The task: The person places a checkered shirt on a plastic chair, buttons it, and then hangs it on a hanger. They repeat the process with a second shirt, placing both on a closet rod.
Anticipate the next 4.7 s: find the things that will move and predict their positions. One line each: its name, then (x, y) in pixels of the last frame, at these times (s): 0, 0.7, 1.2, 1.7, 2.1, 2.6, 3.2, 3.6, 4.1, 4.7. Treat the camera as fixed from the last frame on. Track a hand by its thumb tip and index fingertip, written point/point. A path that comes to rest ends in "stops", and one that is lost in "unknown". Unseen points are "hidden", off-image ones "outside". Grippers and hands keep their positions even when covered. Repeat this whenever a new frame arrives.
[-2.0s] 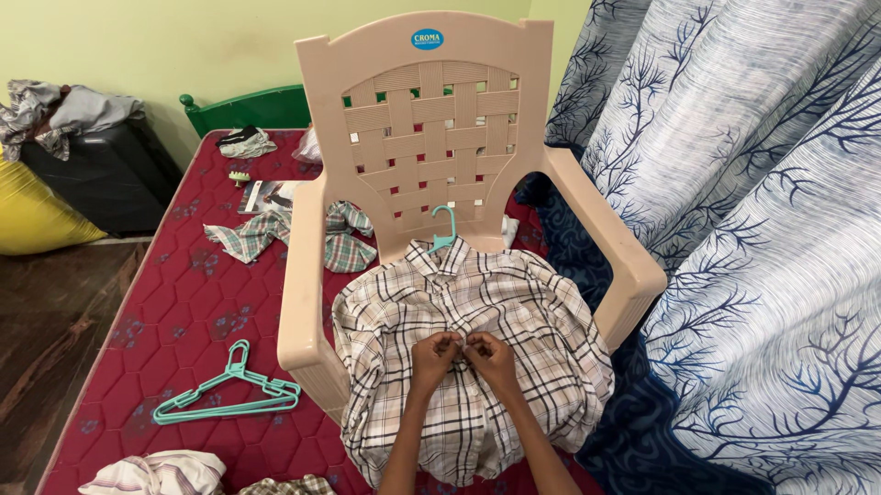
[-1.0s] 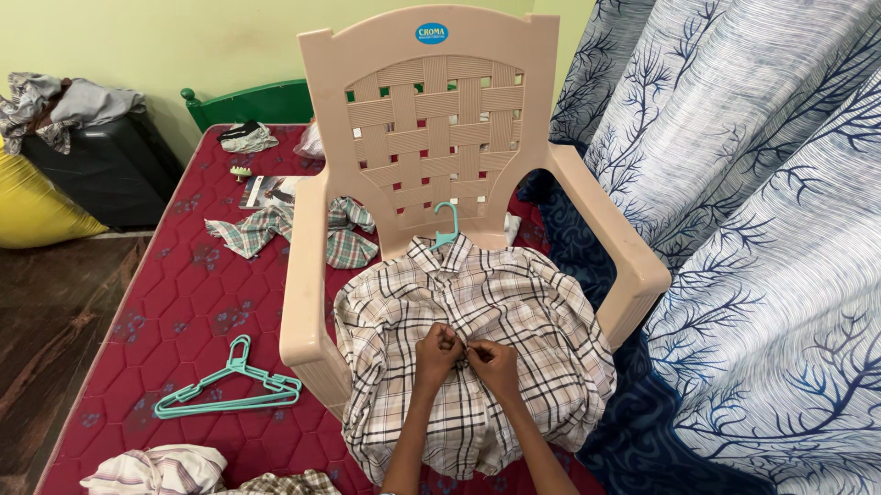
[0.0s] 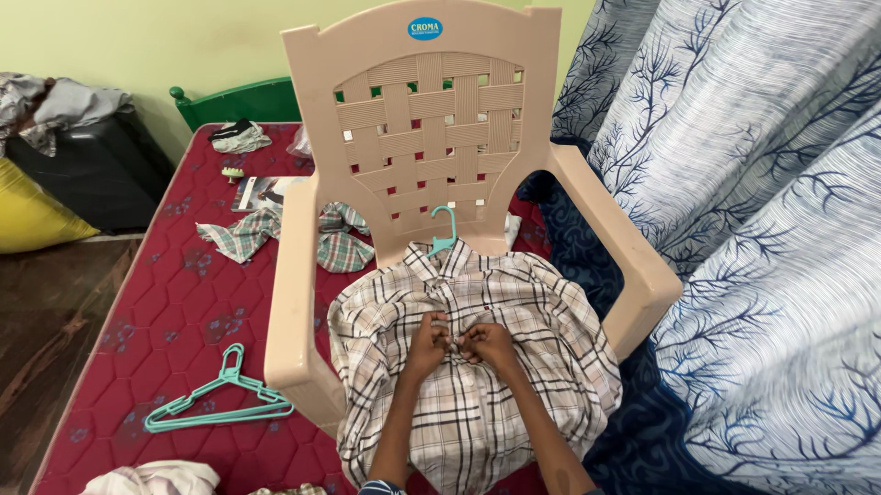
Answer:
left hand: (447, 339)/(447, 319) (436, 310)/(439, 293) (456, 348)/(457, 338) (453, 346)/(452, 344) (462, 346)/(461, 343) (458, 345)/(458, 343) (453, 350)/(449, 338) (453, 341)/(451, 328) (450, 324)/(455, 311) (439, 333)/(438, 323)
right hand: (460, 339)/(461, 342) (450, 311)/(452, 314) (482, 342)/(485, 337) (470, 350)/(470, 340) (473, 353)/(472, 343) (469, 358)/(468, 351) (462, 355)/(463, 354) (461, 343)/(462, 343) (453, 323)/(456, 322) (465, 330)/(473, 319)

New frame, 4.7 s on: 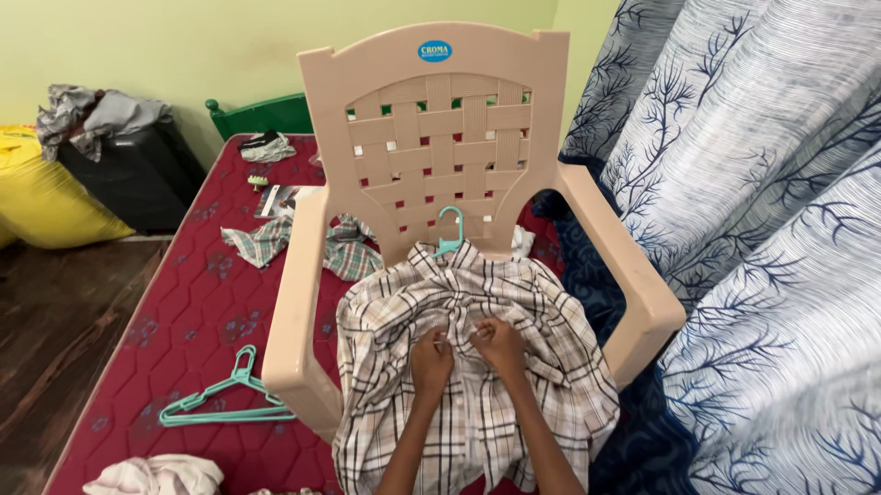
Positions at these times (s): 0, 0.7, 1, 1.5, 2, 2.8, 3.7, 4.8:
left hand: (445, 342)/(444, 332) (460, 358)/(458, 353) (464, 366)/(465, 359) (464, 366)/(465, 362) (459, 364)/(460, 362) (459, 365)/(462, 359) (451, 322)/(458, 314) (460, 350)/(459, 347)
right hand: (471, 340)/(479, 330) (475, 367)/(478, 361) (474, 369)/(479, 364) (471, 375)/(473, 370) (464, 388)/(465, 370) (469, 368)/(468, 368) (460, 320)/(466, 321) (472, 353)/(469, 352)

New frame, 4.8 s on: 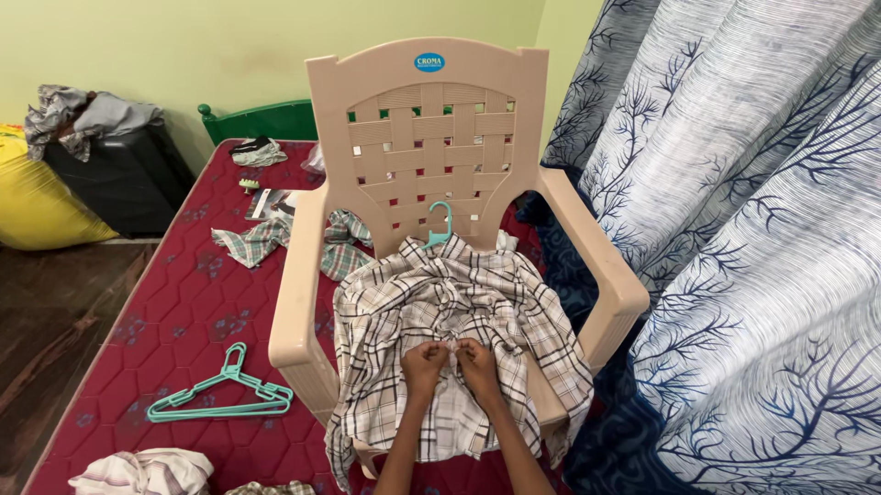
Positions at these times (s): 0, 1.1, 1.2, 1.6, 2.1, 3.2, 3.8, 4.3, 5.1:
left hand: (445, 345)/(445, 343) (441, 348)/(440, 352) (441, 348)/(440, 352) (437, 347)/(437, 352) (439, 328)/(441, 330) (440, 359)/(438, 354) (443, 362)/(442, 355) (441, 363)/(439, 356) (435, 357)/(435, 355)
right hand: (457, 348)/(454, 348) (451, 355)/(449, 356) (451, 355)/(452, 356) (448, 348)/(450, 348) (445, 330)/(451, 327) (450, 362)/(454, 358) (449, 366)/(448, 360) stops

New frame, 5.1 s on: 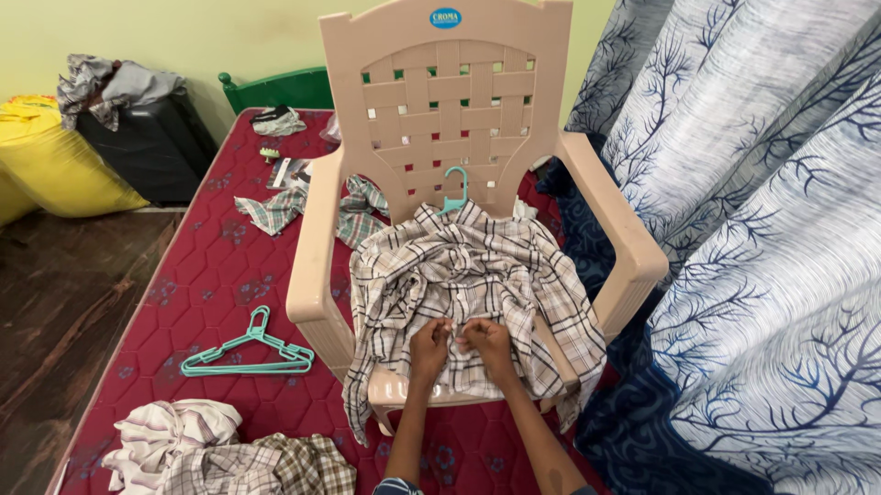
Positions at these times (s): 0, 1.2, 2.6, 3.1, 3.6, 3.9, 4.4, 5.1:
white and brown checkered shirt: (465, 302) (465, 302) (470, 319) (468, 292) (474, 318) (502, 332) (531, 347) (538, 330)
teal plastic hanger: (456, 202) (456, 202) (453, 204) (461, 161) (517, 123) (550, 128) (584, 159) (570, 160)
left hand: (450, 326)/(450, 324) (448, 331)/(440, 319) (463, 235)/(456, 233) (507, 225)/(500, 205) (517, 224)/(504, 203) (527, 247)/(520, 230) (354, 238)/(340, 223) (373, 238)/(379, 231)
right hand: (462, 332)/(459, 331) (464, 329)/(457, 331) (459, 192)/(476, 180) (461, 114)/(455, 133) outside/(528, 46) outside/(537, 22) outside/(562, 30) outside/(561, 48)

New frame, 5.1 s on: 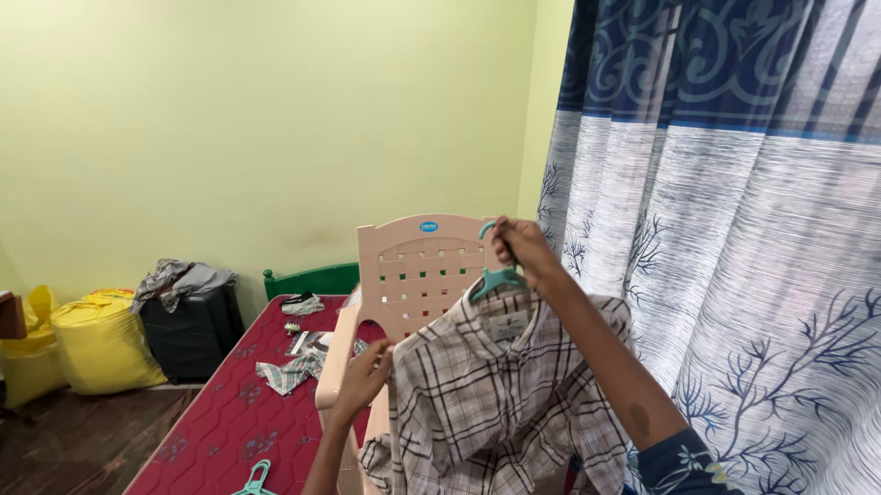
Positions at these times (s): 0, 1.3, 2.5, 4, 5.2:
white and brown checkered shirt: (507, 406) (470, 409) (481, 408) outside hidden
teal plastic hanger: (497, 276) (459, 282) (483, 240) hidden hidden
left hand: (393, 346)/(396, 345) (419, 305)/(418, 302) (367, 312)/(365, 300) unknown
right hand: (499, 217)/(497, 236) (579, 341)/(577, 325) (595, 285)/(588, 289) outside unknown

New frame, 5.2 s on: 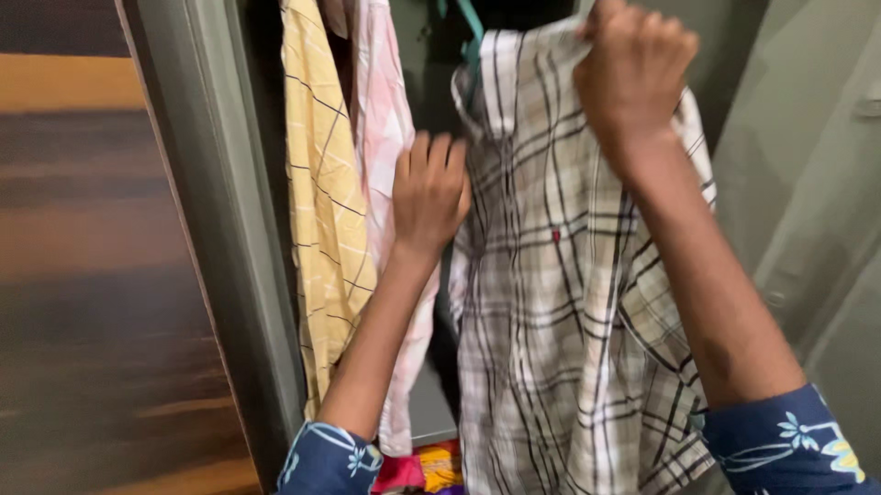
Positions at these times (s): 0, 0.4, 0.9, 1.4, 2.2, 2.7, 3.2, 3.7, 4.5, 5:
white and brown checkered shirt: (571, 275) (566, 221) (549, 183) (508, 128) (461, 142) (502, 177) (504, 172) (498, 220) hidden hidden
teal plastic hanger: (475, 52) (542, 13) (573, 5) outside outside outside outside hidden hidden hidden
left hand: (458, 174)/(457, 148) (448, 68)/(431, 30) (448, 96)/(426, 92) (467, 69)/(451, 73) (429, 89)/(412, 93) (460, 185)/(441, 128) (495, 250)/(477, 203) (562, 217)/(536, 160) outside outside
right hand: (613, 38)/(605, 40) (612, 7)/(615, 20) outside/(568, 2) outside (454, 88)/(472, 73) (501, 183)/(493, 173) (498, 282)/(507, 236) (645, 244)/(667, 191) unknown

